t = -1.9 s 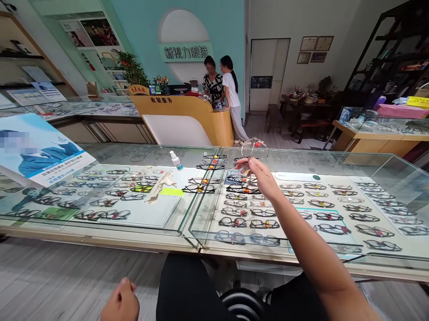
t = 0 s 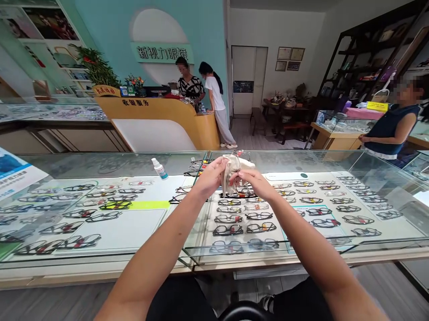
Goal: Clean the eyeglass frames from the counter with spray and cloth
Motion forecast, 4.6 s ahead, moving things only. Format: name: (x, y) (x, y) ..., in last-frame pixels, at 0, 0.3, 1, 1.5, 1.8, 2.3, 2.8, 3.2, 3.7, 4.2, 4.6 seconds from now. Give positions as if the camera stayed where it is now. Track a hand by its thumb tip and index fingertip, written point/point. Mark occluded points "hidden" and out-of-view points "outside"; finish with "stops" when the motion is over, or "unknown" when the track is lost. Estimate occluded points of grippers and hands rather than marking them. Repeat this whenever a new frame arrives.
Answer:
clear-framed eyeglasses with red sticker: (237, 165) (235, 165) (234, 168) (236, 174) (235, 173) (235, 170) (235, 171) (237, 170) (233, 171) (234, 172) (223, 169)
beige cleaning cloth: (233, 169) (228, 170) (224, 172) (224, 173) (224, 172) (223, 175) (225, 174) (224, 176) (223, 174) (224, 175) (217, 171)
left hand: (230, 159)/(232, 163) (235, 167)/(235, 168) (238, 174)/(235, 172) (240, 172)/(234, 172) (239, 168)/(234, 172) (228, 160)/(233, 172) (234, 163)/(234, 174) (237, 170)/(236, 168) (230, 162)/(231, 165) (234, 163)/(234, 167) (218, 154)/(220, 157)
right hand: (236, 172)/(230, 183) (235, 174)/(229, 185) (235, 178)/(229, 191) (233, 181)/(228, 192) (233, 180)/(227, 192) (235, 176)/(229, 189) (234, 178)/(228, 193) (237, 174)/(233, 189) (237, 177)/(244, 168) stops

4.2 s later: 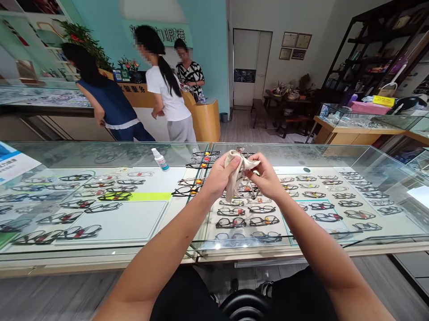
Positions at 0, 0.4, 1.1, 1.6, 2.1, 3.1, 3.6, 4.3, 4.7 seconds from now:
clear-framed eyeglasses with red sticker: (242, 165) (230, 161) (232, 172) (236, 164) (234, 163) (234, 161) (235, 157) (255, 154) (248, 154)
beige cleaning cloth: (236, 169) (229, 163) (234, 168) (236, 164) (233, 165) (231, 163) (231, 164) (234, 168) (239, 183)
left hand: (243, 156)/(242, 160) (226, 145)/(227, 149) (238, 152)/(232, 157) (239, 157)/(232, 152) (232, 149)/(230, 154) (234, 151)/(230, 152) (243, 157)/(234, 158) (238, 153)/(241, 162) (254, 166)/(247, 178)
right hand: (243, 170)/(249, 166) (246, 168)/(252, 165) (252, 169)/(259, 163) (257, 166)/(263, 162) (258, 169)/(262, 165) (249, 171)/(254, 170) (242, 175)/(243, 178) (257, 158)/(259, 162) (251, 161)/(253, 165)

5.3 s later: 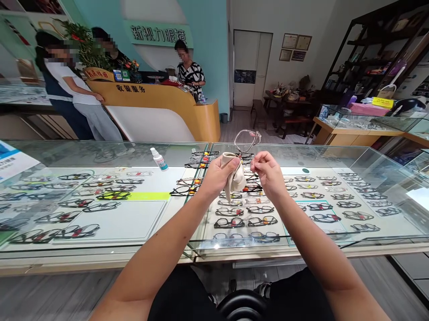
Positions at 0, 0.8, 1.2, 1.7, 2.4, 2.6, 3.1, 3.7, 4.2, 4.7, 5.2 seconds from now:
clear-framed eyeglasses with red sticker: (245, 150) (248, 151) (243, 147) (234, 142) (249, 153) (251, 155) (250, 155) (254, 154) (257, 154) (258, 153) (235, 183)
beige cleaning cloth: (234, 176) (235, 175) (237, 173) (223, 167) (235, 177) (240, 180) (242, 179) (246, 177) (243, 178) (174, 174) (219, 186)
left hand: (243, 158)/(234, 167) (245, 162)/(239, 166) (241, 158)/(238, 163) (233, 153)/(226, 158) (252, 169)/(239, 167) (251, 167)/(245, 169) (257, 174)/(249, 166) (258, 180)/(252, 170) (244, 159)/(240, 172) (169, 146)/(166, 155) (220, 174)/(220, 176)
right hand: (254, 163)/(257, 160) (249, 168)/(257, 165) (247, 168)/(255, 166) (247, 166)/(256, 166) (248, 165)/(247, 164) (248, 164)/(245, 163) (249, 163)/(245, 166) (252, 160)/(246, 163) (254, 158)/(252, 166) (260, 157)/(255, 164) (233, 189)/(226, 191)

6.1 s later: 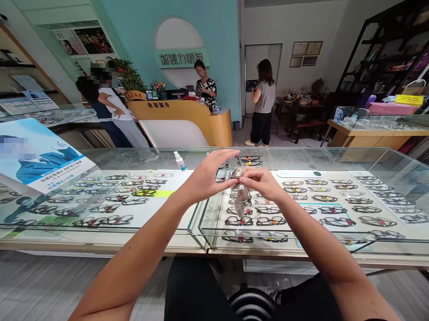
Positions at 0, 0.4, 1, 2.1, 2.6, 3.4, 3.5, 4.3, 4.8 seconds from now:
clear-framed eyeglasses with red sticker: (236, 178) (238, 171) (226, 124) (237, 102) stops
beige cleaning cloth: (241, 193) (244, 179) (279, 116) (277, 119) stops
left hand: (239, 181)/(241, 154) (232, 176)/(233, 152) (221, 123)/(205, 87) (229, 122)/(206, 90) (233, 122)/(211, 92) (228, 121)/(205, 93) stops
right hand: (240, 179)/(238, 186) (249, 168)/(246, 173) (280, 93)/(275, 100) (253, 116)/(268, 97) (252, 116)/(266, 97) (252, 115)/(260, 97) (253, 116)/(259, 97) (252, 117)/(260, 101) (252, 118)/(263, 101)

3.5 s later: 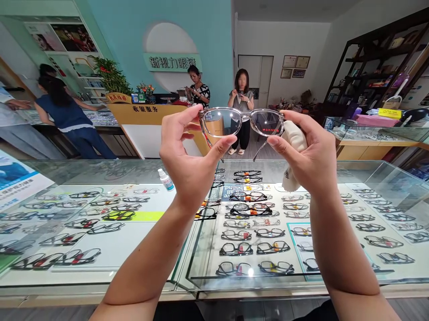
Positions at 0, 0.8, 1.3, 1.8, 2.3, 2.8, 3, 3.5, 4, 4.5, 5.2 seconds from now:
clear-framed eyeglasses with red sticker: (243, 121) (244, 123) (246, 123) (252, 123) (254, 124) (250, 125) (248, 124) (248, 121) (243, 121) (244, 123) (250, 128)
beige cleaning cloth: (294, 147) (294, 147) (296, 146) (301, 144) (303, 143) (297, 145) (296, 145) (295, 140) (293, 139) (290, 157) (292, 163)
left hand: (235, 145)/(203, 106) (232, 144)/(203, 106) (233, 145)/(207, 105) (238, 141)/(220, 112) (239, 141)/(224, 119) (239, 138)/(219, 118) (238, 142)/(217, 114) (243, 143)/(213, 106) (240, 140)/(208, 106) (237, 145)/(198, 105) (233, 152)/(204, 112)
right hand: (267, 139)/(274, 115) (266, 140)/(275, 120) (266, 142)/(279, 119) (271, 140)/(287, 110) (270, 140)/(287, 112) (266, 140)/(282, 123) (268, 139)/(279, 120) (268, 141)/(281, 111) (263, 141)/(281, 106) (285, 125)/(280, 109) (289, 116)/(278, 117)

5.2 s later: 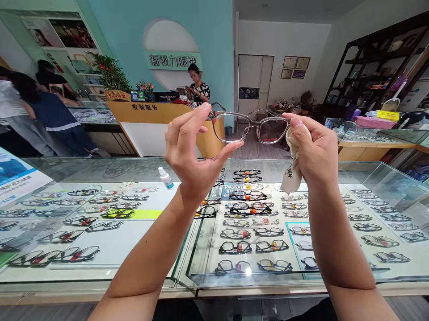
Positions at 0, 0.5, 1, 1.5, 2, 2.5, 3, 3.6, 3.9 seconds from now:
clear-framed eyeglasses with red sticker: (251, 128) (250, 127) (251, 127) (252, 129) (252, 129) (246, 123) (246, 124) (237, 123) (225, 127)
beige cleaning cloth: (292, 162) (294, 166) (296, 168) (297, 168) (299, 170) (293, 170) (294, 170) (288, 169) (278, 169)
left hand: (235, 150)/(206, 111) (235, 149)/(206, 107) (231, 152)/(207, 105) (240, 147)/(211, 106) (239, 148)/(212, 106) (223, 146)/(206, 96) (230, 146)/(207, 98) (220, 135)/(220, 106) (228, 136)/(217, 102)
right hand: (291, 116)/(279, 117) (294, 116)/(279, 119) (297, 119)/(278, 122) (294, 117)/(275, 123) (292, 118)/(276, 126) (286, 118)/(271, 127) (287, 120)/(272, 127) (274, 127)/(263, 137) (254, 140)/(252, 145)

